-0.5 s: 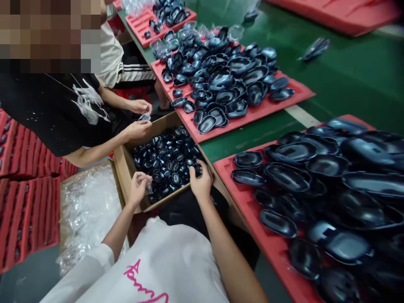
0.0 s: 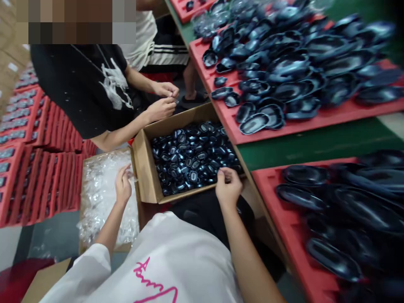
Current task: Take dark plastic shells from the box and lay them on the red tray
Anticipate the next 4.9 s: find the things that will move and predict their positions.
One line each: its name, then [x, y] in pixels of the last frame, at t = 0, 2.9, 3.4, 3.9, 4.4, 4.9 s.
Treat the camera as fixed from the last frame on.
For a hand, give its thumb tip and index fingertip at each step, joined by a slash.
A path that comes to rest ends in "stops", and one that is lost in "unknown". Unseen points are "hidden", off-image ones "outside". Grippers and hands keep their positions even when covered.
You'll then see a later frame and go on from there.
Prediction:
red tray heaped with dark shells: [347, 227] [347, 227] hidden hidden outside outside
left hand: [121, 175]/[123, 168] [298, 126]/[291, 142] unknown

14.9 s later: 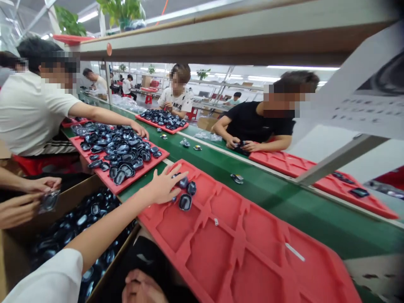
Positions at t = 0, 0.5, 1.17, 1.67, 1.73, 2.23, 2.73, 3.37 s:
handful of dark plastic shells: hidden hidden hidden [86, 212] [86, 206] [113, 166] [234, 200] [211, 211]
left hand: [177, 188]/[187, 174] [83, 224]/[81, 221] [93, 216]/[91, 216] [80, 208]/[78, 204] [78, 205]/[76, 201] [111, 158]/[108, 149] [228, 186]/[227, 177] [203, 194]/[205, 178]

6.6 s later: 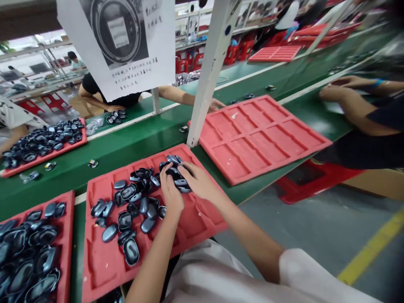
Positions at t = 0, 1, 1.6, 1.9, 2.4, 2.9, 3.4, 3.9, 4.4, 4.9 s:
handful of dark plastic shells: hidden hidden hidden hidden hidden hidden outside outside outside [96, 203]
dark oval plastic shell: hidden [190, 227] outside outside outside [99, 262] stops
left hand: [167, 173]/[171, 162] [182, 235]/[184, 231] outside outside outside/[97, 295] outside outside outside outside [89, 207]/[93, 197]
right hand: [177, 166]/[173, 168] [193, 224]/[192, 230] [173, 276]/[164, 279] outside outside outside outside outside outside [97, 197]/[96, 198]

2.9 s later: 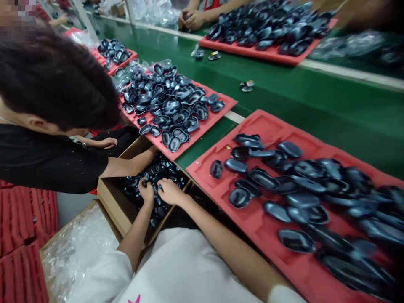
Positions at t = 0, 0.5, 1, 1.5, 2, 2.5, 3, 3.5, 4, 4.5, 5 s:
handful of dark plastic shells: hidden [148, 183] [147, 186] [170, 161] [304, 139] [287, 150] [278, 159] stops
dark oval plastic shell: hidden hidden hidden hidden [205, 144] [205, 144] [205, 144] [210, 140] [215, 135] [214, 135] [219, 130]
left hand: [146, 183]/[145, 177] [142, 183]/[137, 187] [141, 189]/[143, 185] [168, 170]/[166, 158] [314, 136]/[306, 129] [292, 139]/[292, 130] [268, 144]/[274, 139] [237, 138]/[242, 135] [219, 134]/[223, 132] [208, 141]/[215, 141] [214, 136]/[217, 134]
right hand: [160, 190]/[157, 186] [149, 177]/[155, 172] [146, 182]/[148, 181] [185, 157]/[178, 155] [331, 136]/[309, 134] [321, 145]/[320, 142] [246, 109]/[240, 108] [269, 115]/[269, 111] [305, 119]/[309, 129] [305, 127]/[292, 132] [332, 116]/[311, 109]

